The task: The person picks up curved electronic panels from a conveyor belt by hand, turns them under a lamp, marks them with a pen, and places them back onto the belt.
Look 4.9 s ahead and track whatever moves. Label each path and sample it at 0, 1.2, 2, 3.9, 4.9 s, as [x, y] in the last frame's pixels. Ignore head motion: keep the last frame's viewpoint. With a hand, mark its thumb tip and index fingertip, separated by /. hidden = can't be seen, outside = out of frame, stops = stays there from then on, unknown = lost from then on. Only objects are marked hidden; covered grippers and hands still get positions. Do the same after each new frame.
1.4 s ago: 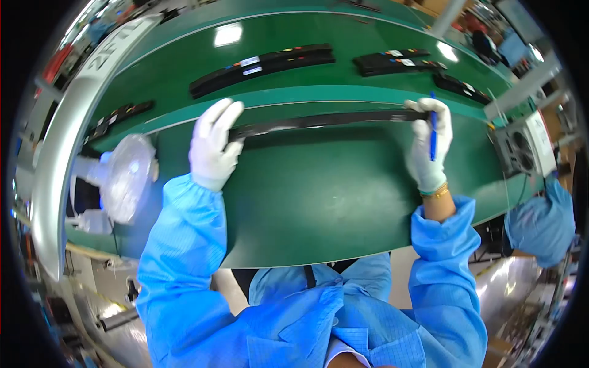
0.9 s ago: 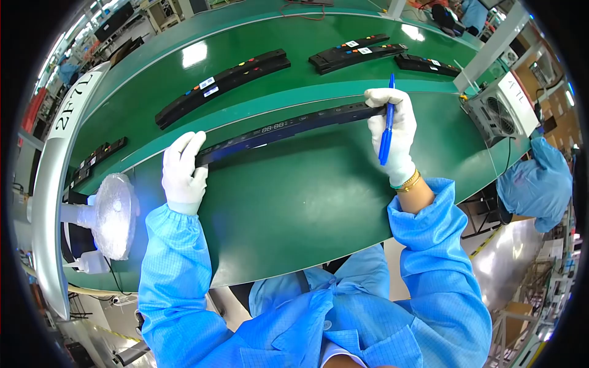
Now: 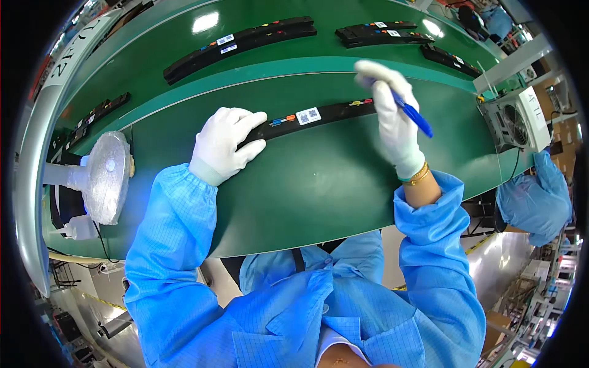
long black electronic panel: [318, 114] [296, 116] [290, 117] [287, 118] [285, 118]
blue pen: [405, 109] [377, 108] [369, 113] stops
left hand: [256, 142]/[261, 116] [232, 143]/[236, 117] stops
right hand: [372, 82]/[362, 70] [354, 97]/[348, 84] [346, 107]/[342, 89] stops

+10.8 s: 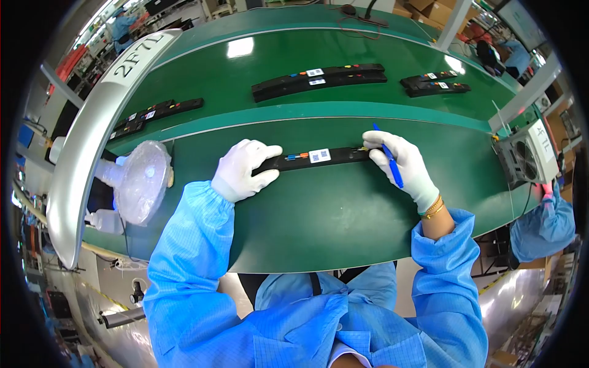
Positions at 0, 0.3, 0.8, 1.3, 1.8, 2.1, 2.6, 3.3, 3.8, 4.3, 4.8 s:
long black electronic panel: [324, 155] [326, 156] [317, 160] [312, 162] stops
long black electronic panel: [159, 111] [159, 111] [155, 112] [189, 98] [438, 128] [384, 108] [299, 130] [335, 121] [344, 121] [342, 122] [301, 128]
blue pen: [390, 157] [390, 157] [380, 163] [391, 154] [432, 150] [455, 143] [441, 135] [439, 133] [438, 133] [437, 135] [435, 137]
left hand: [272, 173]/[277, 151] [270, 170]/[274, 146] [203, 109]/[204, 89] [231, 95]/[239, 80] [375, 161]/[401, 129] [263, 128]/[251, 90] [257, 156]/[241, 127] [253, 152]/[239, 125] [251, 150]/[238, 125] [238, 151]/[232, 123] [245, 147]/[234, 121]
right hand: [372, 153]/[370, 136] [372, 153]/[370, 136] [371, 160]/[364, 145] [375, 153]/[378, 125] [413, 130]/[407, 114] [438, 126]/[428, 105] [430, 126]/[421, 102] [429, 128]/[420, 103] [428, 128]/[418, 103] [431, 121]/[415, 107] [431, 121]/[412, 106]

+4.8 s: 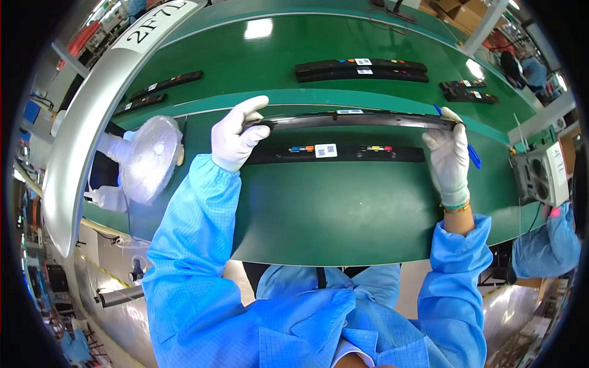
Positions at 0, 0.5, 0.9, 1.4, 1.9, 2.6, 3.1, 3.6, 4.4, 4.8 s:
long black electronic panel: [337, 153] [337, 153] [337, 153] [337, 153] [337, 153] [337, 153] [337, 153] [344, 148] [380, 156] [379, 156]
long black electronic panel: [354, 119] [350, 119] [364, 121] [354, 122] [214, 75] [144, 128] [338, 130] [345, 136] [383, 143] [382, 143]
blue pen: [464, 144] [465, 142] [462, 145] [463, 143] [461, 144] [461, 145] [439, 141] [428, 140] [427, 145] [426, 146]
left hand: [270, 130]/[259, 100] [266, 128]/[260, 118] [253, 130]/[258, 132] [264, 136]/[269, 117] [180, 145]/[158, 125] [129, 201]/[107, 189] [272, 155]/[263, 124] [285, 164]/[292, 128] [329, 166]/[342, 130] [328, 166]/[342, 130]
right hand: [462, 127]/[445, 109] [450, 133]/[447, 108] [442, 139]/[450, 108] [449, 132]/[444, 110] [451, 125]/[442, 107] [450, 125]/[443, 107] [419, 131]/[425, 109] [413, 127]/[417, 111] [402, 138]/[395, 144] [401, 138]/[395, 140]

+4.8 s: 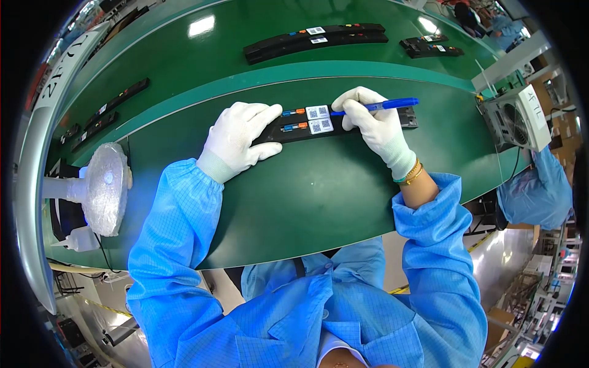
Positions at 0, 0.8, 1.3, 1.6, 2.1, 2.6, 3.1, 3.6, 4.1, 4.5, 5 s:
long black electronic panel: [327, 126] [290, 127] stops
long black electronic panel: [325, 112] [286, 113] stops
left hand: [271, 150]/[277, 108] [236, 152]/[237, 111] stops
right hand: [344, 103]/[337, 107] [349, 106]/[349, 87] [349, 109]/[349, 88] stops

